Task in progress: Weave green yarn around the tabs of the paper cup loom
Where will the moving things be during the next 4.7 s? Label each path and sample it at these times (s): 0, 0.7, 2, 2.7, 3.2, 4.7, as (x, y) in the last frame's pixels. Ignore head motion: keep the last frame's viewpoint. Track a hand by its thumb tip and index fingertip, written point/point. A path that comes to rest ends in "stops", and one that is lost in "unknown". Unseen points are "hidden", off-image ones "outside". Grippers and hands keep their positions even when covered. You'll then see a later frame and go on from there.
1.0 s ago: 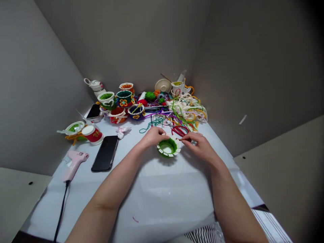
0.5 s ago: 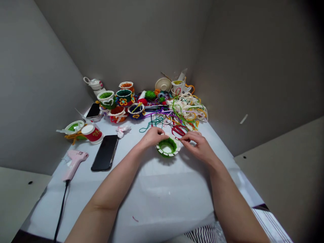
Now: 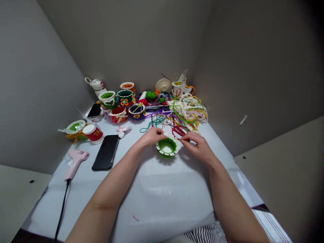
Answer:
green yarn strand: (178, 139) (180, 140) (179, 141) (178, 143) (178, 148) (176, 146)
left hand: (168, 137)/(164, 139) (175, 140)/(173, 140) (175, 142)/(172, 141) (172, 138)/(168, 140) (172, 138)/(167, 140) (168, 138)/(165, 140)
right hand: (182, 140)/(181, 143) (179, 144)/(179, 148) (178, 146)/(177, 150) (181, 144)/(180, 146) (180, 147)/(180, 151) (179, 146)/(178, 149)

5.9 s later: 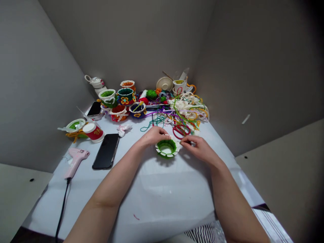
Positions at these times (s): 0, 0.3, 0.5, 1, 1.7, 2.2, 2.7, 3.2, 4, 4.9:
right hand: (182, 143)/(181, 146) (182, 142)/(182, 146) (182, 145)/(182, 149) (180, 148)/(181, 153) (182, 143)/(181, 146) (183, 147)/(182, 150) (179, 149)/(182, 154) (179, 145)/(179, 150) (180, 147)/(180, 150) (178, 145)/(177, 149)

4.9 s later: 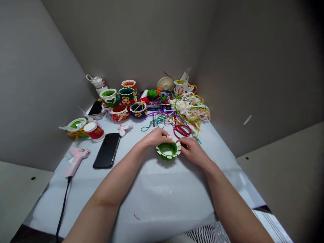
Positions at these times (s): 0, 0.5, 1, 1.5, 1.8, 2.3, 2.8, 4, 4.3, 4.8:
paper cup loom with green weaving: (168, 149) (168, 147) (167, 147) (169, 146) (169, 148) (168, 145) (166, 145) (170, 148) (174, 146) (172, 145)
green yarn strand: (179, 141) (180, 140) (179, 145) (185, 150) (184, 150) (184, 149) (184, 148) (179, 151) stops
left hand: (174, 142)/(170, 143) (173, 139)/(169, 140) (172, 139)/(168, 140) (170, 137)/(165, 139) (168, 140)/(167, 140) (173, 138)/(170, 139) (172, 137)/(169, 139) (174, 132)/(174, 131) (177, 147)/(174, 134) (178, 151)/(173, 132)
right hand: (179, 145)/(178, 149) (181, 141)/(181, 144) (180, 144)/(180, 147) (182, 142)/(182, 147) (181, 143)/(179, 146) (180, 142)/(179, 145) (181, 140)/(180, 142) (178, 145)/(177, 149) stops

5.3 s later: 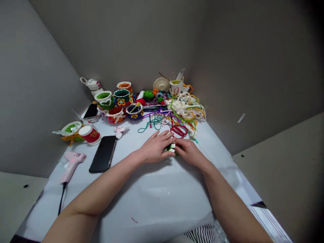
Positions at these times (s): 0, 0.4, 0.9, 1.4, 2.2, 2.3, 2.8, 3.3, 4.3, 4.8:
left hand: (175, 154)/(178, 139) (174, 143)/(174, 126) (170, 142)/(169, 141) (171, 142)/(170, 141) (170, 140)/(168, 141) stops
right hand: (176, 147)/(175, 151) (176, 146)/(175, 150) (176, 144)/(174, 147) (176, 143)/(175, 145) (180, 144)/(181, 147) (180, 144)/(180, 147) (179, 144)/(178, 147) (178, 143)/(177, 145) (180, 144)/(180, 146) (180, 144)/(180, 147)

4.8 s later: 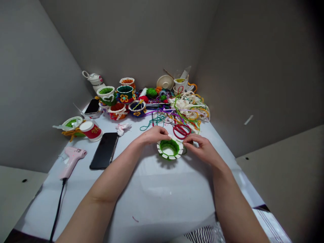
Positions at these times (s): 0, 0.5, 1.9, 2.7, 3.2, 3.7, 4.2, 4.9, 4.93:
left hand: (172, 139)/(168, 140) (175, 141)/(175, 140) (169, 140)/(168, 140) (173, 139)/(170, 141) (173, 140)/(169, 141) (170, 139)/(167, 139) (175, 142)/(172, 142) (171, 137)/(166, 139) (171, 137)/(166, 138)

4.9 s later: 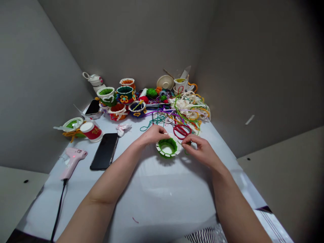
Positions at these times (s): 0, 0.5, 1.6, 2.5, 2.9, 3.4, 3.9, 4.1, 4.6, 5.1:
green yarn strand: (184, 149) (182, 147) (180, 145) (180, 144) (180, 142) (180, 146) (179, 142) (179, 143) stops
left hand: (171, 137)/(166, 139) (167, 141)/(167, 141) (173, 137)/(168, 139) (175, 142)/(172, 142) (173, 139)/(169, 140) (172, 139)/(168, 140) (175, 143)/(173, 143) (174, 140)/(170, 141) (173, 139)/(169, 140) (171, 140)/(171, 140)
right hand: (183, 144)/(183, 147) (180, 148)/(179, 151) (183, 145)/(183, 148) (179, 146)/(179, 149) (182, 143)/(182, 146) (181, 147)/(180, 151) (178, 147)/(177, 150) (180, 145)/(180, 148) (182, 147)/(182, 151) (178, 148)/(178, 152)

